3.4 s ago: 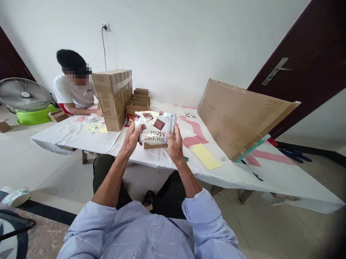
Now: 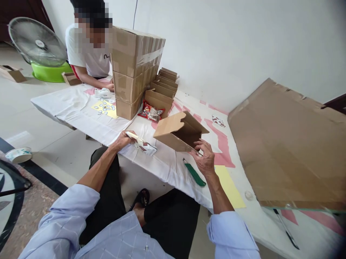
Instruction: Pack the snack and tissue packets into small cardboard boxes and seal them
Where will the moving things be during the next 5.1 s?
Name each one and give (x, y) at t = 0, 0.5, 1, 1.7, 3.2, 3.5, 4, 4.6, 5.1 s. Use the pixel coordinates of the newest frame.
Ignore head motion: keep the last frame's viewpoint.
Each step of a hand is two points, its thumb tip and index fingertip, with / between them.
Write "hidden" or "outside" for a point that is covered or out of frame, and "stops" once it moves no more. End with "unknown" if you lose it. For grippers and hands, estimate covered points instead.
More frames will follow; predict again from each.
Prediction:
white and brown snack packet: (142, 143) (150, 151) (150, 151) (149, 151) (146, 125) (149, 124) (153, 118) (151, 116) (149, 116)
small empty cardboard box: (181, 132) (162, 127) (141, 135) (166, 121) (154, 115) (158, 107) stops
left hand: (133, 141)/(136, 140) (139, 149)/(140, 145) (139, 144)/(138, 145) (139, 150)/(141, 147) (140, 126)/(135, 119) (151, 131)/(142, 118) (153, 123)/(145, 112) (151, 123)/(144, 114) (128, 120)/(128, 118)
right hand: (193, 150)/(195, 152) (162, 135)/(158, 138) (138, 147)/(136, 148) (168, 126)/(162, 124) (163, 124)/(167, 115) (164, 140)/(165, 132) (166, 157)/(164, 153) stops

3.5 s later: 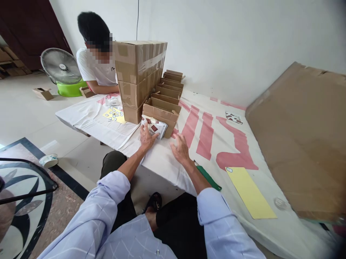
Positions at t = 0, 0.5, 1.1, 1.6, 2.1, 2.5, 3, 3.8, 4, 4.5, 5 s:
white and brown snack packet: (155, 127) (158, 120) (156, 119) stops
small blue-edged label sticker: hidden hidden hidden hidden hidden hidden hidden (150, 153) (167, 165) (176, 176) (177, 176)
left hand: (158, 134)/(148, 122) (160, 126)/(150, 116) (157, 126)/(150, 117) (135, 125)/(135, 122) (110, 122)/(109, 121) (110, 121)/(109, 121) (108, 121)/(109, 122) (150, 151)/(148, 155) (168, 163)/(164, 165) (176, 169)/(171, 177) (179, 176)/(173, 177)
right hand: (171, 142)/(172, 134) (175, 159)/(173, 155) (175, 159)/(174, 155) (176, 159)/(174, 155) (176, 158)/(175, 155) (176, 158)/(175, 155) (176, 158)/(175, 155) (169, 158)/(166, 155) (167, 169)/(166, 162) (180, 177)/(174, 178) (178, 177)/(177, 175)

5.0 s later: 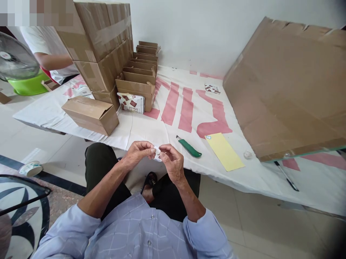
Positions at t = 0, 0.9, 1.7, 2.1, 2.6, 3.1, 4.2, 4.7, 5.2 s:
small blue-edged label sticker: (157, 151) (158, 151) (156, 153) (156, 154) (158, 154) (154, 158) stops
left hand: (158, 150)/(154, 153) (159, 152)/(156, 152) (160, 153)/(156, 156) (157, 156)/(154, 156) (153, 159)/(155, 159) (153, 160)/(154, 160) stops
right hand: (158, 152)/(158, 150) (159, 151)/(155, 155) (157, 152)/(155, 155) (155, 154)/(155, 158) (157, 153)/(158, 157) (152, 158)/(155, 162) stops

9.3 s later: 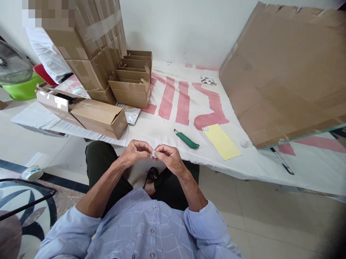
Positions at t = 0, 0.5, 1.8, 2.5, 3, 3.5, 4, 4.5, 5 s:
small blue-edged label sticker: (154, 153) (155, 153) (156, 154) (182, 155) (223, 131) (213, 130) stops
left hand: (151, 156)/(154, 155) (153, 157)/(154, 155) (157, 156)/(154, 157) (169, 158)/(164, 157) (160, 150)/(158, 151) stops
right hand: (152, 153)/(154, 157) (154, 153)/(154, 156) (153, 154)/(154, 157) (176, 153)/(172, 154) (222, 133)/(217, 135) (213, 132)/(209, 134) (214, 130)/(210, 132) (212, 133)/(207, 134) (211, 132)/(206, 133)

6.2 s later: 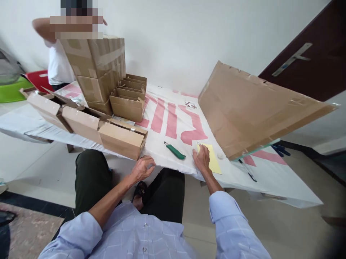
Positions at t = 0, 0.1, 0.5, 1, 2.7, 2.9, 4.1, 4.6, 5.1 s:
small cardboard box with yellow packet: (123, 139) (123, 139) (124, 140) (141, 150) (140, 151) (145, 150) hidden hidden (147, 147)
strip of clear tape: hidden hidden hidden hidden (157, 144) (168, 145) (222, 157) (222, 156) hidden
left hand: (153, 166)/(155, 167) (152, 166)/(154, 168) (110, 149)/(107, 141) (118, 144)/(118, 137) (131, 149)/(130, 136) (130, 148)/(128, 137) unknown
right hand: (194, 148)/(197, 143) (185, 145)/(188, 138) (133, 154)/(149, 130) (156, 158)/(160, 134) (158, 144)/(155, 147) (166, 145)/(163, 147) (221, 156)/(220, 156) (220, 156)/(222, 152) unknown

